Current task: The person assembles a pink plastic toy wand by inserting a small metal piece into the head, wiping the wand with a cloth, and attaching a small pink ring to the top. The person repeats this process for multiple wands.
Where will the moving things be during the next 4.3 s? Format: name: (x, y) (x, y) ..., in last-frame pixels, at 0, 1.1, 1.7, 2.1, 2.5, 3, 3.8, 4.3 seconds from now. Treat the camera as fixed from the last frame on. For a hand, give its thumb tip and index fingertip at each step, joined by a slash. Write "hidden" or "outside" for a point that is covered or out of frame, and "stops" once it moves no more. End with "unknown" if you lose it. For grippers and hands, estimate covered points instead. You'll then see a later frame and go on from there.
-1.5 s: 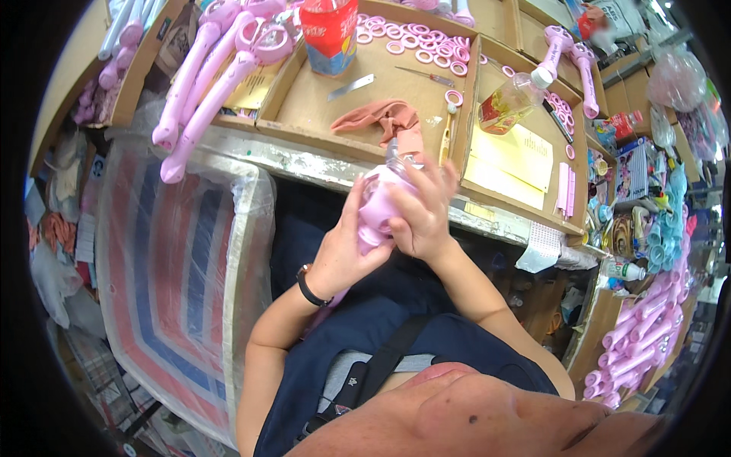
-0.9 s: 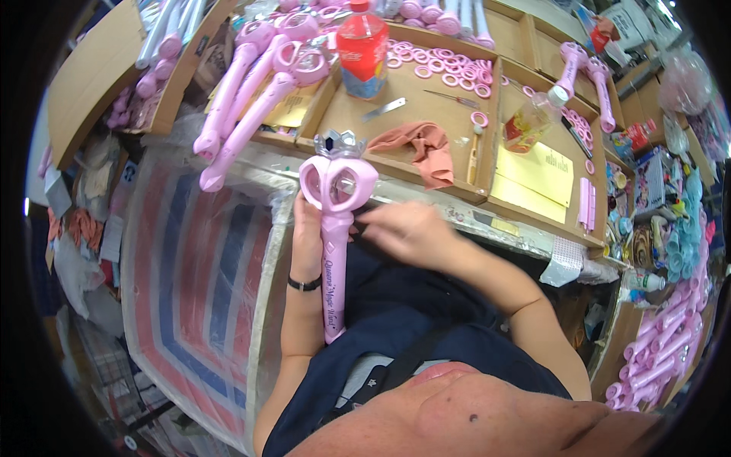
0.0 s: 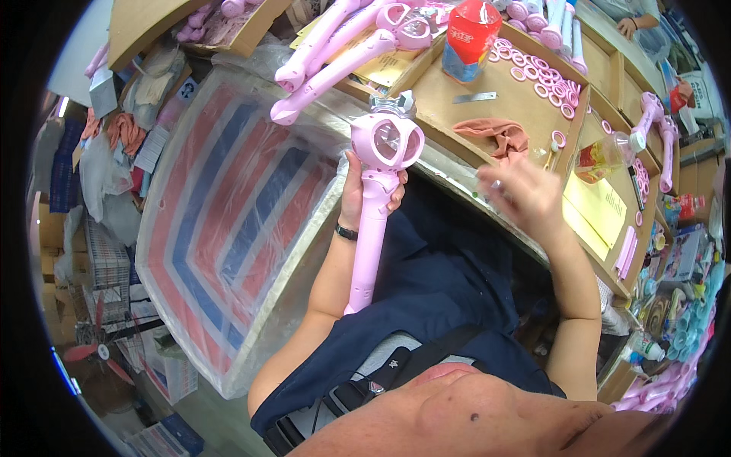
pink toy wand with silver crown: (376, 203) (395, 208) (396, 207) (384, 206) (387, 206) (391, 204) (386, 193) (412, 177)
thin metal file tool: (496, 186) (462, 195) (462, 194) (458, 197) (460, 200) (463, 199) (484, 207) (455, 236)
left hand: (342, 151)/(399, 151) (369, 154)/(415, 170) (372, 159)/(410, 165) (353, 154)/(407, 162) (354, 155)/(410, 161) (362, 157)/(415, 171) (353, 169)/(395, 134) (416, 172)/(418, 153)
right hand: (489, 186)/(491, 173) (463, 201)/(470, 193) (466, 207)/(473, 200) (461, 214)/(471, 204) (463, 218)/(473, 208) (462, 215)/(473, 207) (478, 230)/(488, 228) (417, 253)/(443, 234)

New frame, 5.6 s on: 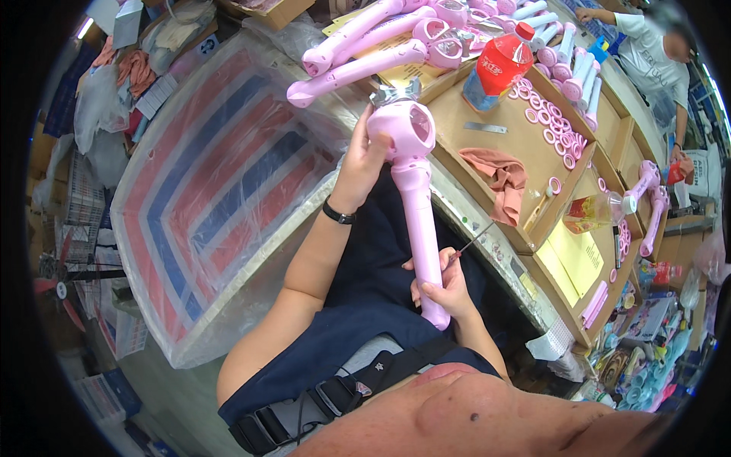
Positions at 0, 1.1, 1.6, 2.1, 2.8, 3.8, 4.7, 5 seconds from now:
pink toy wand with silver crown: (416, 200) (413, 192) (378, 166) (349, 172) (360, 168) (378, 191) (352, 188) (359, 191)
thin metal file tool: (464, 248) (432, 261) (462, 246) (454, 288) (482, 263) (524, 181) stops
left hand: (382, 133)/(377, 106) (390, 138)/(367, 113) (325, 123)/(378, 117) (277, 146)/(345, 96) (300, 134)/(350, 106) (351, 163)/(389, 144) (305, 172)/(349, 139) (287, 163)/(334, 123)
right hand: (422, 286)/(443, 263) (419, 271)/(440, 257) (443, 256)/(456, 242) (407, 288)/(440, 277) (435, 273)/(456, 263) (586, 245)/(595, 237) (585, 253)/(589, 247) (611, 274)/(612, 269)

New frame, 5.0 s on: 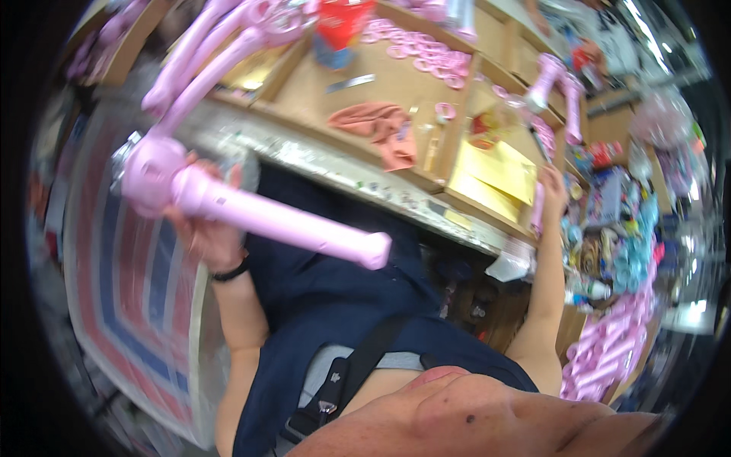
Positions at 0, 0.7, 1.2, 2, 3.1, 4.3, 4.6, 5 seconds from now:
pink toy wand with silver crown: (240, 209) (269, 187) (268, 199) (269, 199) (250, 158) (590, 70) (534, 65) (531, 63)
small strip of clear tape: hidden (359, 209) (348, 189) (343, 190) (319, 218) hidden hidden hidden
left hand: (164, 219)/(190, 156) (214, 211)/(218, 180) (233, 219)/(229, 185) (236, 220)/(233, 184) (195, 185)/(212, 125) (240, 226)/(245, 227) (233, 238)/(230, 235) (221, 273)/(196, 261)
right hand: (545, 173)/(544, 168) (377, 192)/(376, 184) (365, 176)/(365, 174) (359, 181)/(361, 178) (357, 234)/(353, 194) (563, 93)/(552, 102) (523, 63)/(523, 67) (546, 106)/(542, 100)

